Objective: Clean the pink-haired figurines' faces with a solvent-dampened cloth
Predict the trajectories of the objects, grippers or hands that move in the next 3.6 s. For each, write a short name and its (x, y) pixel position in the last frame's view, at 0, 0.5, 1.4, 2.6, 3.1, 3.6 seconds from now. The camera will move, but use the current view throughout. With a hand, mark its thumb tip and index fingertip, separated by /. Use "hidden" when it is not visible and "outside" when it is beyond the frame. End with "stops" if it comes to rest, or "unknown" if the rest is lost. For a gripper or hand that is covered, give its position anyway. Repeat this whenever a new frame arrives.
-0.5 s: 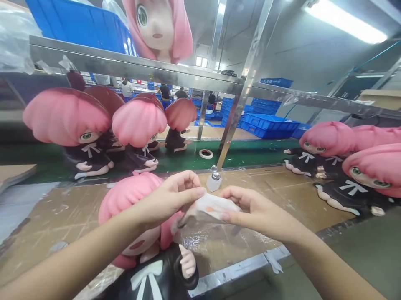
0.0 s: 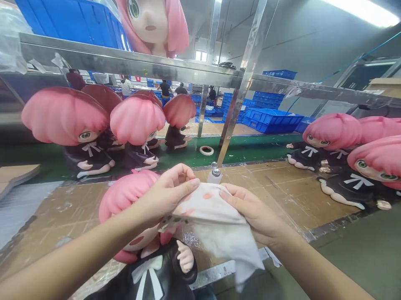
stained white cloth: (214, 223) (218, 226) (208, 234) (249, 181) (218, 173) (220, 176)
left hand: (207, 179)/(192, 182) (215, 206)/(201, 200) (206, 189)/(201, 191) (202, 246)/(217, 246) unknown
right hand: (219, 191)/(209, 199) (218, 209)/(202, 214) (211, 226)/(196, 225) (248, 175)/(233, 178) (216, 181)/(219, 177) (220, 183)/(221, 180)

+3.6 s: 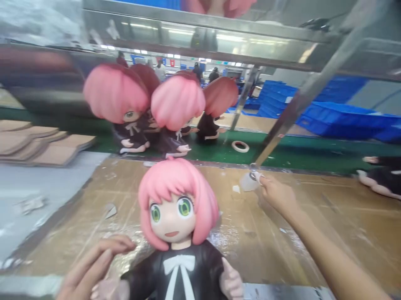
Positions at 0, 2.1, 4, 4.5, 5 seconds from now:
pink-haired figurine in black dress: (179, 245) hidden hidden (211, 238) (209, 229)
stained white cloth: (258, 178) (219, 278) (211, 264) (212, 267) (203, 248)
right hand: (256, 186)/(258, 182) (218, 281)/(211, 283) (215, 268)/(208, 269) (213, 264)/(208, 266) (202, 255)/(201, 252)

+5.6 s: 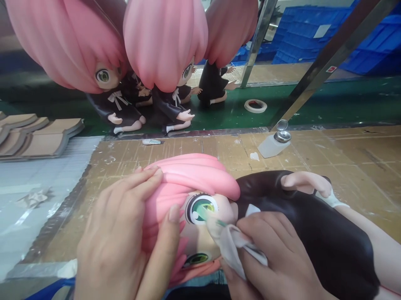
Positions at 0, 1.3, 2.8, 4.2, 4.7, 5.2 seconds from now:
pink-haired figurine in black dress: (232, 210) (233, 191) (238, 213) (238, 213) (238, 213) (235, 220)
stained white cloth: (231, 242) (208, 215) hidden (305, 133) (284, 131) (287, 136)
right hand: (224, 242)/(221, 242) (207, 229)/(207, 223) unknown

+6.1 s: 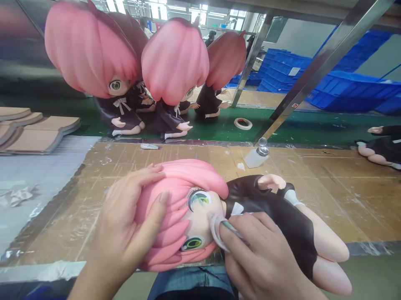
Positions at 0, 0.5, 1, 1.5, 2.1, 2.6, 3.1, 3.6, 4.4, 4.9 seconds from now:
pink-haired figurine in black dress: (222, 208) (223, 205) (224, 201) (222, 202) (222, 200) (221, 199) (223, 198) (224, 202) (225, 192) (228, 208)
stained white cloth: (221, 229) (210, 225) (210, 219) (211, 221) (206, 221) (204, 219) (213, 213) (219, 215) (213, 209) outside
left hand: (163, 195)/(164, 176) (164, 195)/(164, 178) (162, 196)/(164, 179) (162, 198)/(163, 179) (162, 197)/(163, 180) (162, 197)/(163, 180) (162, 196)/(163, 180) (163, 197)/(164, 182) (163, 196)/(163, 181) (172, 235)/(199, 216)
right hand: (225, 243)/(211, 229) (217, 237)/(205, 228) (212, 230)/(201, 221) (213, 233)/(200, 221) (208, 231)/(195, 220) (210, 231)/(197, 220) (217, 227)/(204, 214) (221, 226)/(208, 211) (218, 221)/(207, 209) outside

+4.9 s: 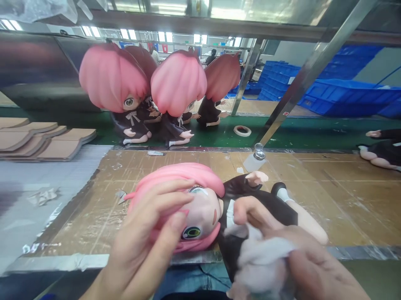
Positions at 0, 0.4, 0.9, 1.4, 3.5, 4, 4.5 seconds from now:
stained white cloth: (262, 265) outside outside (243, 298) (259, 153) (267, 156) (239, 247)
left hand: (175, 211)/(194, 197) (234, 235)/(220, 256) (249, 245)/(230, 261) (244, 237)/(216, 250) unknown
right hand: (288, 260)/(239, 267) (260, 293)/outside (259, 266)/(231, 252) outside/(235, 299) (258, 161)/(260, 156) (259, 156)/(262, 155) (253, 251)/(244, 244)

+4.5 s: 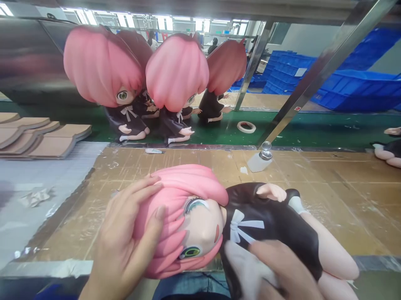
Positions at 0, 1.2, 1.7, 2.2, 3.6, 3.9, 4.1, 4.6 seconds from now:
pink-haired figurine in black dress: (223, 220) (219, 202) (218, 200) (219, 194) (220, 195) (221, 197) (221, 191) (232, 214)
stained white cloth: (246, 268) (207, 222) (209, 222) (203, 211) (216, 212) (222, 216) (211, 206) outside
left hand: (158, 210)/(163, 188) (161, 205)/(164, 188) (162, 205)/(165, 186) (161, 202)/(166, 183) (160, 202)/(166, 186) (163, 202)/(167, 184) (164, 203)/(166, 184) (202, 264)/(231, 239)
right hand: (262, 273)/(252, 266) (208, 234)/(197, 226) (208, 230)/(201, 221) (204, 226)/(203, 220) (213, 221)/(210, 213) (217, 222)/(212, 217) (209, 217)/(206, 213) outside/(234, 293)

